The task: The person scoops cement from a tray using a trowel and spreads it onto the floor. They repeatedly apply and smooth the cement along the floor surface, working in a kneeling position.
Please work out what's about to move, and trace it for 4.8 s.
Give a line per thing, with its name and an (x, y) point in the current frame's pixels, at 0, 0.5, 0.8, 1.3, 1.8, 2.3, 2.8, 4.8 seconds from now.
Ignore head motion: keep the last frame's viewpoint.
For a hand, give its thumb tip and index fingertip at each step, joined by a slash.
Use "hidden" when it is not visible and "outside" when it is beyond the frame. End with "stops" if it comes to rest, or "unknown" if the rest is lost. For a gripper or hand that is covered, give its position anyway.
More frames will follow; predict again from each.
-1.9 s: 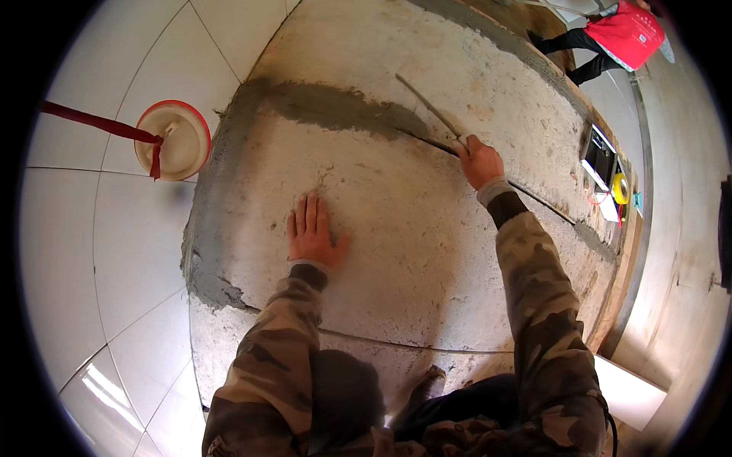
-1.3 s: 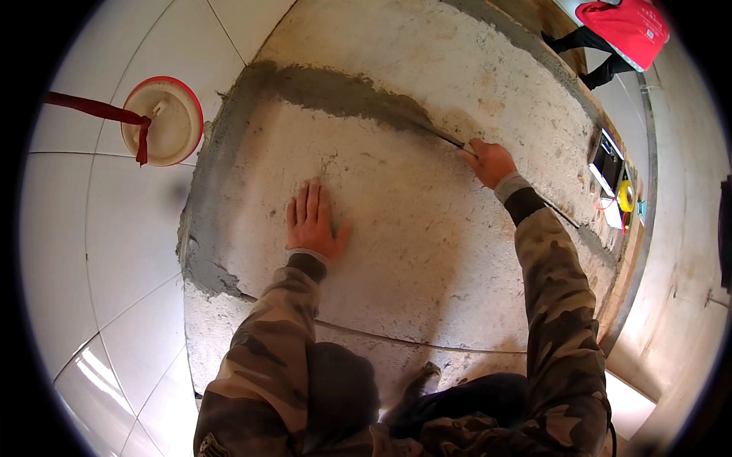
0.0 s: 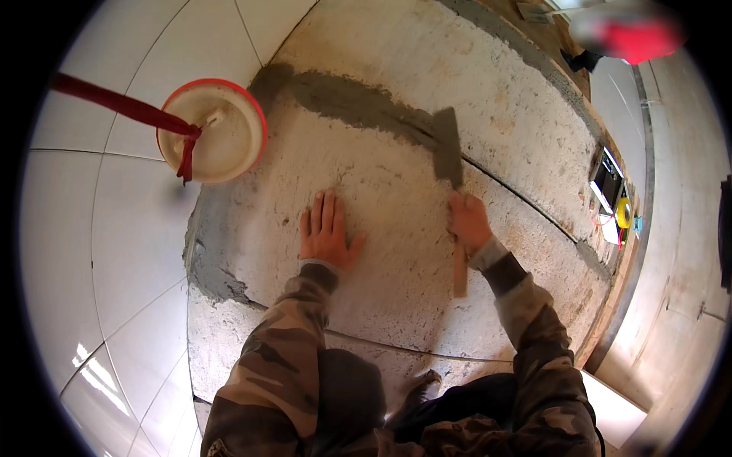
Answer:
long steel trowel with wooden handle: (452, 174) (443, 147) (422, 139) (380, 126) (466, 180) (293, 115) (389, 155) (470, 177)
right hand: (453, 194)/(449, 207) (453, 165)/(465, 161) (423, 160)/(433, 158) (382, 158)/(381, 149) (476, 207)/(480, 208) (298, 133)/(297, 154) (385, 173)/(377, 194) (481, 197)/(491, 198)

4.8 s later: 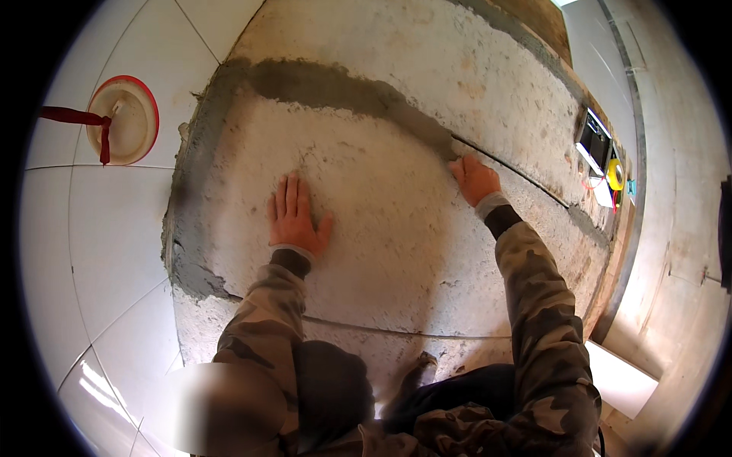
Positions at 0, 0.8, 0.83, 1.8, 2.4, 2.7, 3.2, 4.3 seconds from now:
long steel trowel with wooden handle: (440, 146) (445, 140) (450, 143) (444, 144) (457, 151) (396, 142) (434, 138) (465, 433)
left hand: (326, 216)/(302, 180) (323, 218)/(300, 182) (323, 218)/(300, 183) (326, 217)/(302, 182) (326, 217)/(302, 182) (324, 216)/(299, 181) (325, 218)/(300, 182) (273, 170)/(259, 146)
right hand: (454, 165)/(465, 166) (463, 160)/(475, 160) (467, 162)/(479, 162) (458, 166)/(470, 170) (468, 169)/(480, 169) (418, 161)/(431, 160) (448, 159)/(462, 162) (477, 434)/(469, 438)

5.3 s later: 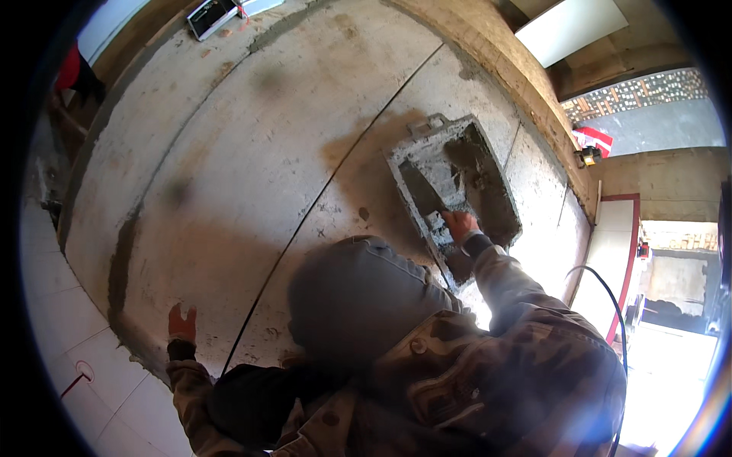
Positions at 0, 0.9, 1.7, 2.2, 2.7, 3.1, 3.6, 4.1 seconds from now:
long steel trowel with wooden handle: (438, 200) (452, 197) (176, 135) (159, 144) (156, 166) (156, 174) (194, 140) (151, 212)
left hand: (192, 310)/(177, 304) (177, 291)/(159, 285) (191, 254)/(172, 273) stops
right hand: (443, 212)/(449, 219) (458, 208)/(462, 225) (188, 125)/(205, 120) (167, 138)/(177, 124) (163, 155)/(165, 142) (163, 159)/(164, 148) (199, 145)/(213, 147) (158, 205)/(171, 207)

